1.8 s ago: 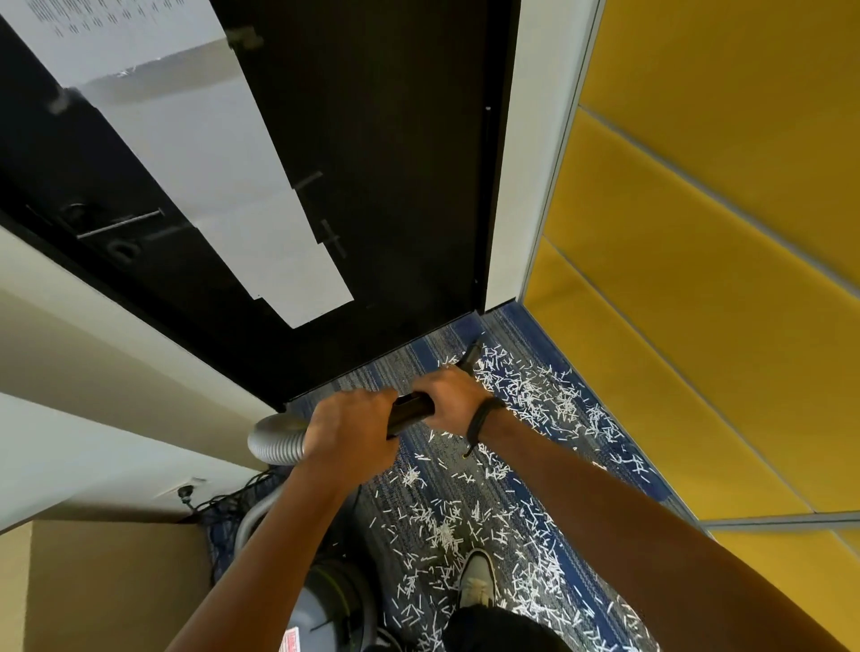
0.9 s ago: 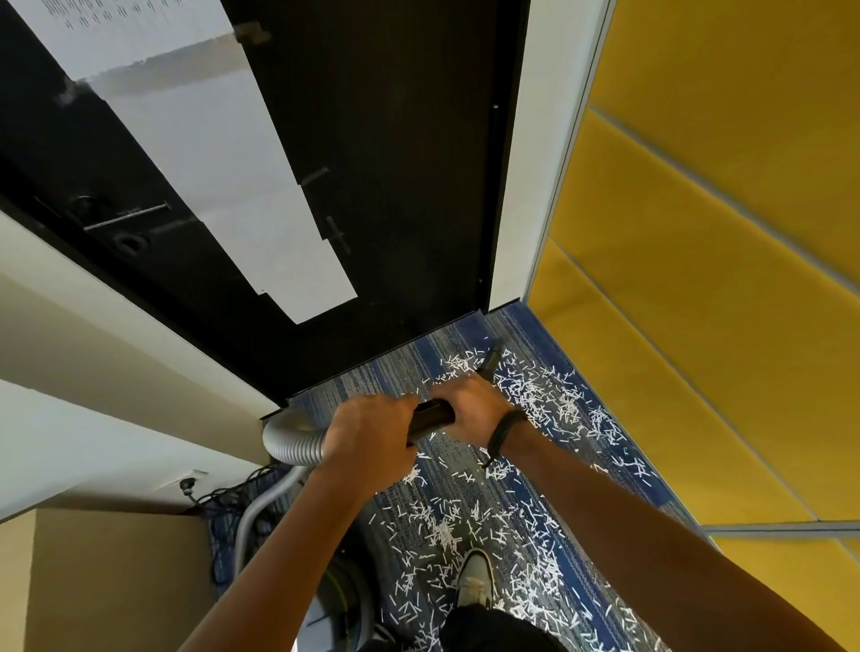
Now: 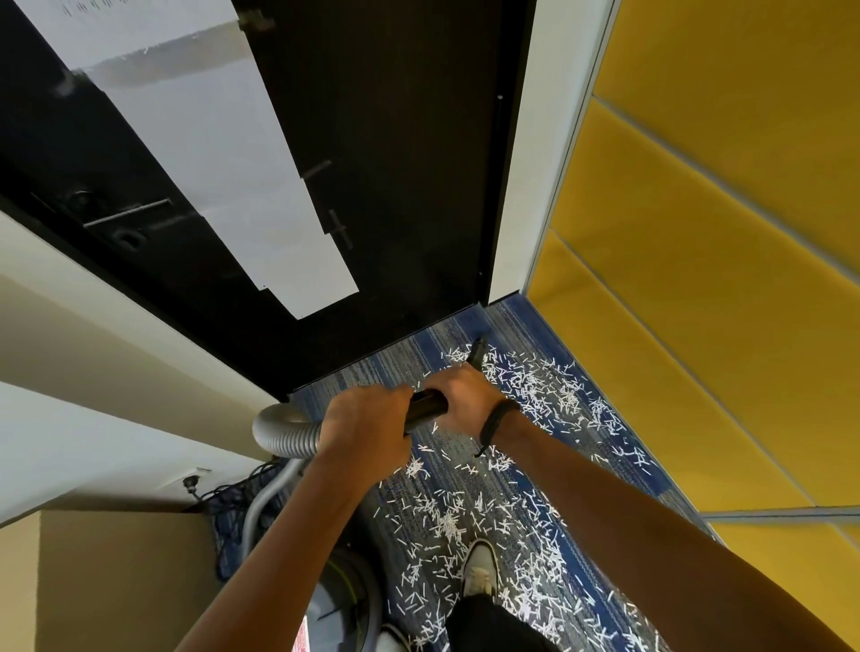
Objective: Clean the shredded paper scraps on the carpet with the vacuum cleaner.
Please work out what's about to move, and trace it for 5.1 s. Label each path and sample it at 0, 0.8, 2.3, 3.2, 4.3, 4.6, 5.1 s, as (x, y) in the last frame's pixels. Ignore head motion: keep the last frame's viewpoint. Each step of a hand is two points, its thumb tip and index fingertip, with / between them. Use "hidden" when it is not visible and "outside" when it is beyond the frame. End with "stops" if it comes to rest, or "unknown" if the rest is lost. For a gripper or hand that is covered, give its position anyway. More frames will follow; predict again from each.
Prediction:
vacuum cleaner wand with grey hose: (425, 406) (398, 422) (292, 511) (231, 627) (306, 574) (277, 586) (279, 613)
left hand: (415, 419)/(409, 385) (387, 437)/(385, 393) (260, 539)/(264, 494) outside/(192, 620) (260, 616)/(265, 573) (232, 630)/(238, 582) outside/(237, 617)
right hand: (431, 406)/(430, 405) (405, 421)/(407, 419) (318, 505)/(311, 500) (264, 602)/(258, 603) (336, 555)/(324, 560) (310, 563)/(299, 565) (316, 591)/(303, 593)

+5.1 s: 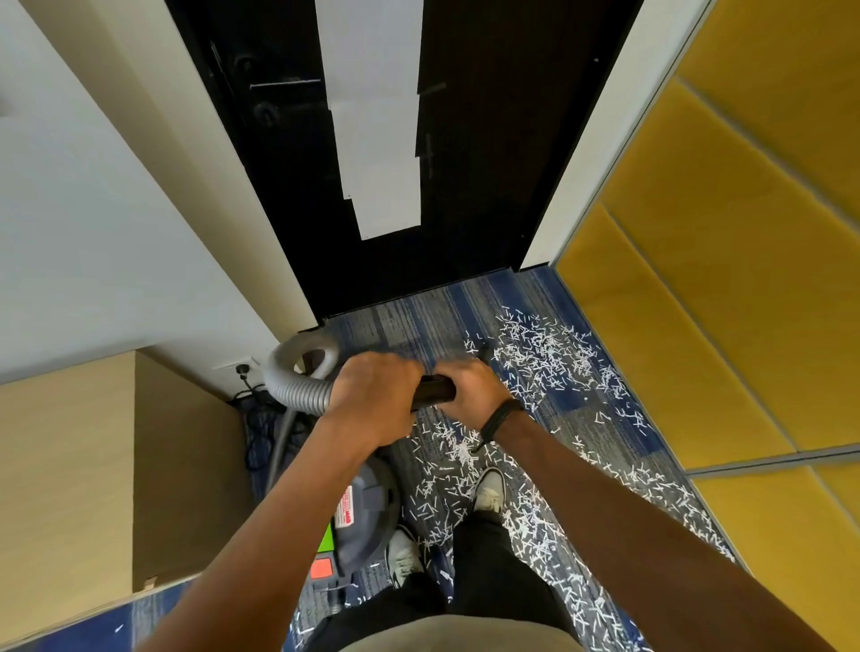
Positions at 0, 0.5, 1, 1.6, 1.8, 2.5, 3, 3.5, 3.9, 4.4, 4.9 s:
vacuum cleaner wand with grey hose: (433, 390) (412, 387) (419, 385) (486, 342) (503, 330) (547, 328) (522, 328) (495, 324) (501, 330) (506, 319) (483, 340)
left hand: (413, 398)/(417, 373) (397, 394)/(403, 360) (405, 394)/(409, 363) (471, 347)/(471, 319) (489, 336)/(489, 309) (535, 331)/(537, 309) (513, 331)/(516, 306) (490, 327)/(491, 298) (491, 331)/(491, 305) (496, 324)/(498, 293) (477, 342)/(480, 315)
right hand: (444, 395)/(439, 390) (424, 388)/(421, 385) (427, 389)/(427, 384) (487, 350)/(482, 345) (499, 336)/(493, 333) (545, 340)/(536, 332) (522, 338)/(522, 334) (494, 333)/(496, 331) (500, 340)/(499, 337) (503, 328)/(504, 325) (486, 346)/(485, 343)

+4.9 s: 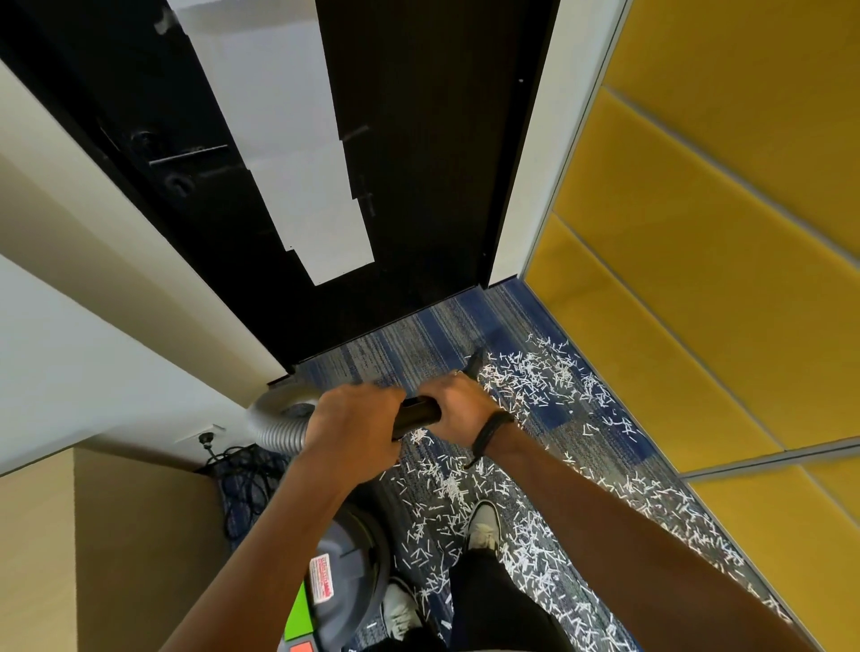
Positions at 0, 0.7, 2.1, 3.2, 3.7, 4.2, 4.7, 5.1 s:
vacuum cleaner wand with grey hose: (417, 413) (436, 458) (533, 424) (600, 395) (618, 392) (593, 391) (607, 390) (608, 383)
left hand: (403, 424)/(404, 392) (411, 474)/(416, 440) (525, 439)/(524, 406) (601, 405)/(596, 374) (624, 399)/(619, 367) (600, 401)/(593, 369) (613, 398)/(608, 370) (614, 394)/(606, 363)
right hand: (427, 412)/(425, 409) (444, 459)/(428, 447) (527, 429)/(525, 423) (595, 400)/(594, 394) (610, 397)/(610, 390) (585, 396)/(586, 390) (599, 397)/(598, 391) (600, 389)/(604, 385)

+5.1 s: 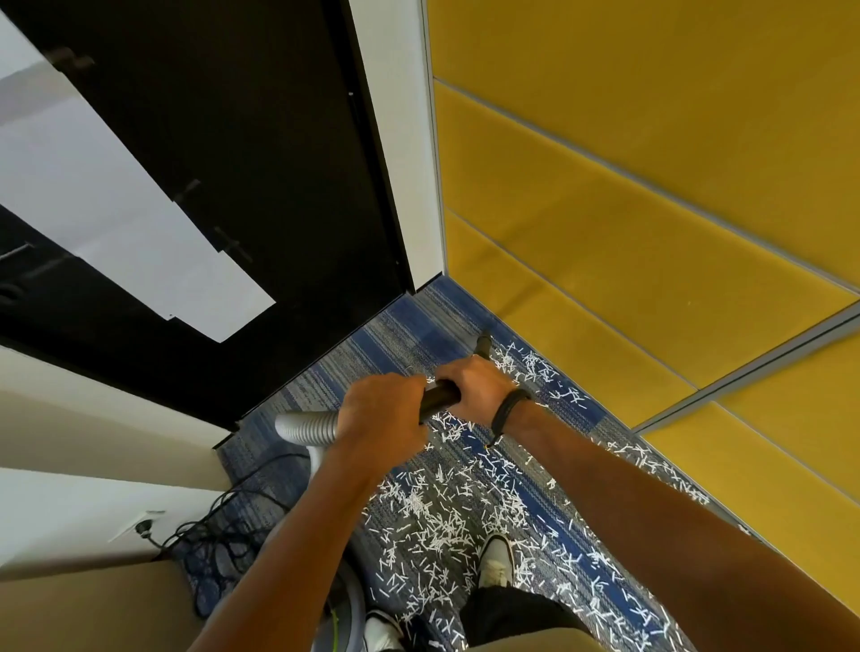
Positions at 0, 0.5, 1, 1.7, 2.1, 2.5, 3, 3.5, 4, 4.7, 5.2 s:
vacuum cleaner wand with grey hose: (439, 397) (467, 412) (480, 433) (488, 476) (483, 489) (463, 471) (442, 440) (427, 430) (432, 424) (437, 448) (453, 479)
left hand: (431, 411)/(422, 381) (456, 426)/(454, 391) (470, 450)/(468, 413) (476, 492)/(482, 456) (471, 505)/(483, 469) (449, 488)/(462, 450) (435, 455)/(433, 416) (422, 444)/(416, 413) (422, 439)/(420, 406) (420, 462)/(421, 426) (435, 497)/(438, 461)
right hand: (446, 399)/(444, 396) (473, 415)/(467, 408) (480, 434)/(480, 430) (496, 477)/(493, 467) (496, 489)/(493, 480) (472, 470)/(472, 463) (452, 435)/(450, 432) (435, 429)/(437, 424) (437, 422)/(443, 421) (441, 447)/(445, 442) (453, 475)/(462, 471)

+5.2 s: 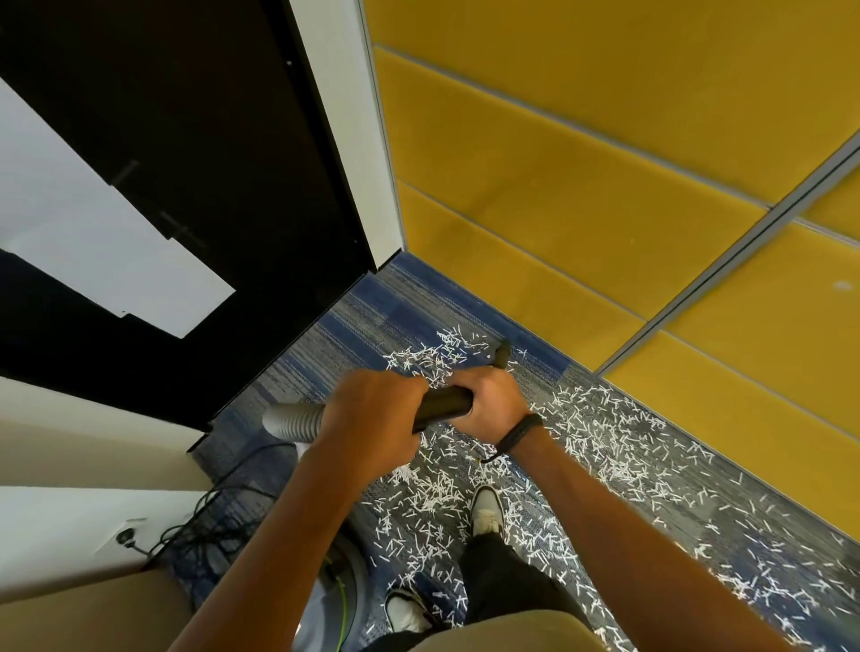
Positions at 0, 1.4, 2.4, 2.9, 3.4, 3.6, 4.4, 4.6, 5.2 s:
vacuum cleaner wand with grey hose: (443, 405) (410, 428) (376, 426) (349, 437) (335, 433) (340, 439) (317, 462) (294, 469) (243, 496)
left hand: (430, 417)/(429, 386) (396, 442)/(399, 401) (357, 442)/(357, 408) (321, 454)/(326, 416) (308, 454)/(305, 420) (314, 462)/(314, 425) (290, 492)/(288, 453) (266, 497)/(265, 459) (214, 531)/(210, 495)
right hand: (442, 405)/(450, 401) (413, 419)/(420, 419) (381, 420)/(390, 418) (361, 437)/(365, 430) (346, 428)/(350, 424) (353, 436)/(357, 430) (335, 454)/(337, 450) (317, 454)/(315, 454) (267, 480)/(272, 476)

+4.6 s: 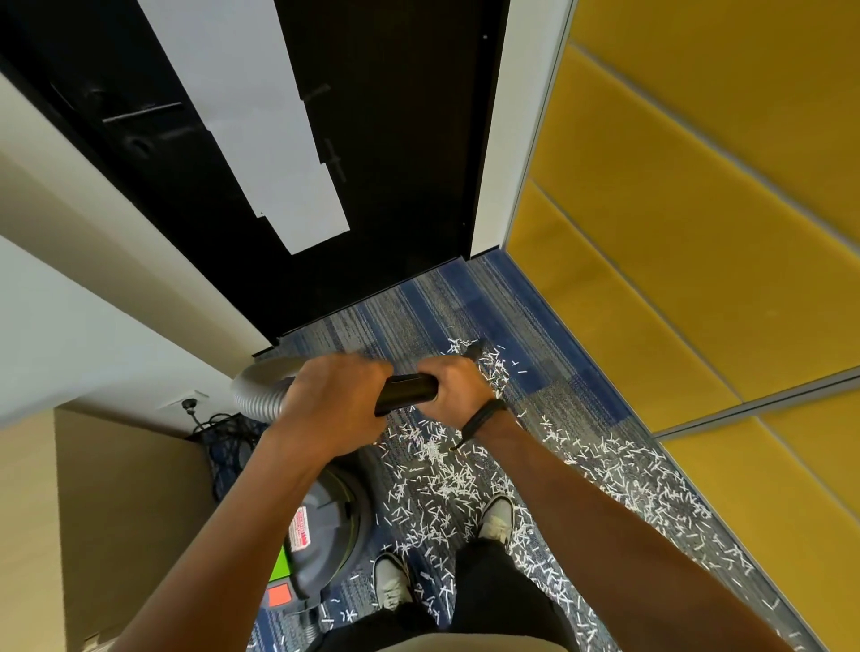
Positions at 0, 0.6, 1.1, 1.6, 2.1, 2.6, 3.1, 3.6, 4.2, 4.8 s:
vacuum cleaner wand with grey hose: (407, 391) (357, 397) (368, 406) (399, 408) (415, 431) (381, 450) (355, 460) (416, 487) (445, 502) (370, 486)
left hand: (389, 403)/(395, 371) (338, 413)/(343, 382) (342, 423)/(345, 391) (373, 424)/(376, 391) (392, 444)/(400, 410) (352, 472)/(360, 435) (312, 478)/(316, 445) (387, 509)/(389, 476) (424, 534)/(430, 489) (342, 518)/(343, 478)
right hand: (419, 389)/(423, 387) (370, 394)/(376, 392) (382, 404)/(378, 399) (404, 412)/(411, 408) (425, 431)/(429, 428) (397, 446)/(395, 444) (368, 459)/(368, 455) (421, 482)/(426, 478) (449, 492)/(460, 488) (378, 478)/(386, 469)

